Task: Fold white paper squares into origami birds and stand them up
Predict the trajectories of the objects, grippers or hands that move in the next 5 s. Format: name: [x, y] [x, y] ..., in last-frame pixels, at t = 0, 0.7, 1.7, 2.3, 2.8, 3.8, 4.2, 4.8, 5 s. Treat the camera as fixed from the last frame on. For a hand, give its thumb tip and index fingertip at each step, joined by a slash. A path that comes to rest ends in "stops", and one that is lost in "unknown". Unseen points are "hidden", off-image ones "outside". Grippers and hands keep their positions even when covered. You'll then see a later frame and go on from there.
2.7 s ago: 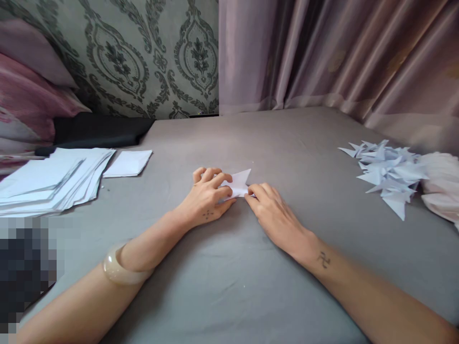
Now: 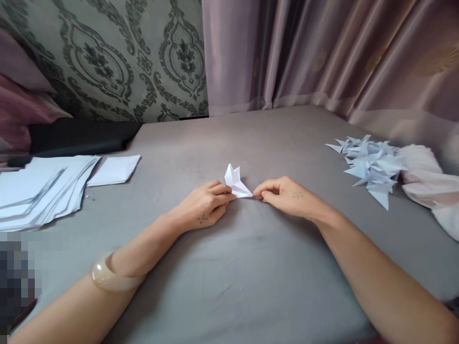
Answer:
white folded origami paper: [237, 183] [237, 184] [235, 184] [224, 192] [222, 199] [221, 211] [221, 219] stops
left hand: [226, 204]/[239, 200] [240, 209]/[249, 199] [222, 182]/[222, 182] [214, 190]/[212, 196] [215, 203]/[215, 193] [218, 207]/[218, 205] [222, 211]/[218, 211] [221, 213]/[213, 198] [222, 212]/[215, 199]
right hand: [263, 196]/[253, 199] [263, 192]/[255, 193] [257, 195]/[243, 175] [239, 194]/[239, 179] [233, 195]/[230, 187] [228, 206]/[223, 206] [224, 214]/[229, 206] [224, 211]/[231, 205] [223, 211]/[230, 200]

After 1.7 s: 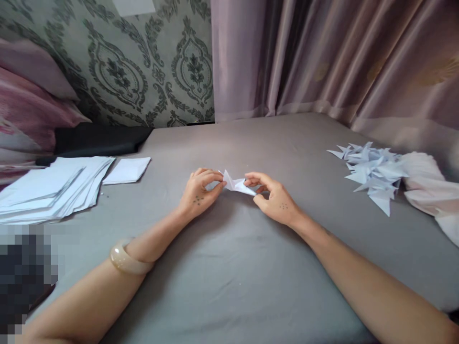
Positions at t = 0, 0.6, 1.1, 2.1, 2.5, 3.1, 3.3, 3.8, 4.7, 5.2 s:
white folded origami paper: [237, 185] [227, 192] [225, 199] [224, 209] [224, 216] [224, 214] [223, 214] [221, 201] [230, 212] [232, 217]
left hand: [225, 183]/[226, 183] [218, 190]/[216, 196] [218, 201]/[219, 192] [221, 205]/[221, 204] [225, 209]/[221, 209] [224, 210]/[217, 197] [225, 210]/[219, 198] [217, 201]/[212, 201] [234, 217]/[228, 221] [234, 220]/[230, 223]
right hand: [258, 197]/[246, 178] [241, 194]/[241, 181] [235, 195]/[233, 188] [230, 205]/[226, 205] [226, 211]/[231, 205] [226, 209]/[234, 204] [226, 209]/[232, 200] [221, 214]/[224, 199] [227, 204]/[228, 205] [229, 195]/[231, 210]

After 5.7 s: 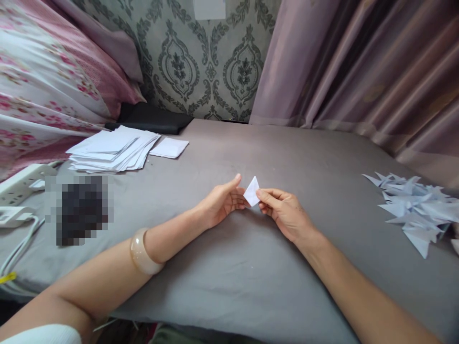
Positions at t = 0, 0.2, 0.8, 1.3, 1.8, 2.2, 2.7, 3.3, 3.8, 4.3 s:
white folded origami paper: [252, 192] [253, 190] [252, 183] [243, 187] stops
left hand: [244, 176]/[253, 197] [255, 191]/[252, 197] [247, 188]/[248, 188] [234, 183]/[243, 184] [239, 184]/[243, 184] [243, 178]/[240, 183] [240, 179]/[240, 182] [240, 180]/[239, 177] [242, 183]/[245, 187] [236, 187]/[246, 188]
right hand: [256, 191]/[254, 196] [258, 191]/[256, 195] [252, 190]/[252, 186] [253, 187]/[244, 185] [252, 185]/[246, 187] [251, 180]/[248, 186] [250, 179]/[251, 186] [250, 180]/[252, 184] [249, 180]/[241, 177] [251, 181]/[243, 177]

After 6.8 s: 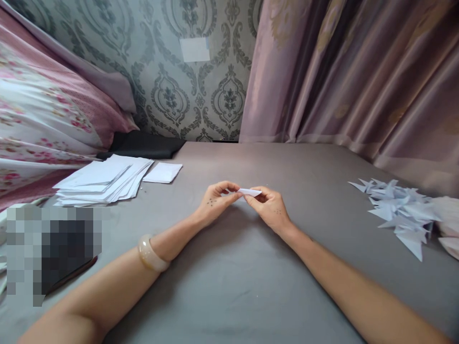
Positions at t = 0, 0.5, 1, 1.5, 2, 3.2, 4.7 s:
white folded origami paper: [249, 192] [242, 204] [245, 208] [245, 208] [245, 206] [244, 207] [245, 191]
left hand: [243, 194]/[240, 193] [231, 198]/[239, 198] [237, 213]/[244, 209] [241, 202]/[238, 208] [240, 204]/[237, 208] [232, 208]/[242, 211] [239, 192]/[237, 191]
right hand: [244, 196]/[245, 194] [252, 205]/[245, 208] [253, 214]/[248, 211] [250, 204]/[251, 210] [250, 204]/[253, 210] [260, 213]/[250, 215] [251, 195]/[249, 193]

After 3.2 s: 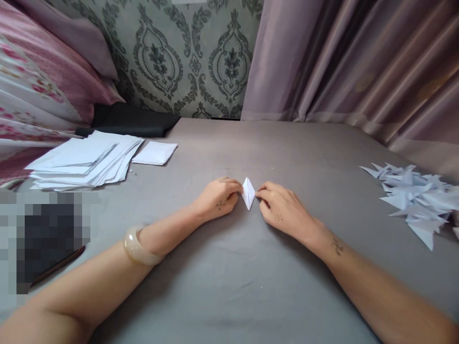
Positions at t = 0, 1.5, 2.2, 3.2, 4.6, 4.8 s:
white folded origami paper: [248, 193] [251, 176] [249, 181] [251, 185] [251, 180] [251, 181]
left hand: [234, 194]/[246, 197] [244, 177]/[241, 176] [250, 184]/[246, 181] [253, 185]/[249, 184] [249, 180]/[245, 182] [249, 181]/[246, 182]
right hand: [265, 200]/[254, 202] [258, 180]/[254, 178] [256, 183]/[254, 182] [252, 188]/[253, 185] [251, 184]/[251, 184] [251, 184]/[252, 184]

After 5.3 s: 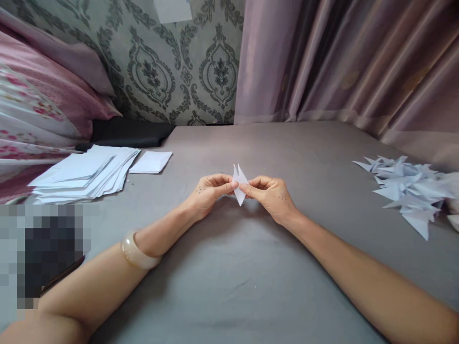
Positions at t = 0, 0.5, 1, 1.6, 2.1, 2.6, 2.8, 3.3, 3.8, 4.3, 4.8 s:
white folded origami paper: [240, 185] [242, 183] [240, 188] [240, 190] [238, 186] [237, 183] [237, 181] [236, 186] [239, 194] stops
left hand: [239, 184]/[238, 187] [242, 186]/[239, 189] [241, 184]/[234, 191] [241, 189]/[234, 192] [239, 184]/[239, 184] [238, 183]/[239, 185] [237, 180]/[238, 184] [239, 182]/[240, 186] [246, 191]/[246, 193] [246, 195]/[247, 197] [247, 195]/[247, 197]
right hand: [239, 186]/[243, 190] [244, 182]/[251, 189] [242, 183]/[248, 191] [240, 186]/[247, 193] [237, 187]/[243, 193] [235, 187]/[239, 194] [234, 189]/[242, 203] [239, 189]/[238, 191] [242, 181]/[243, 185] [238, 185]/[238, 186] [240, 183]/[240, 188]

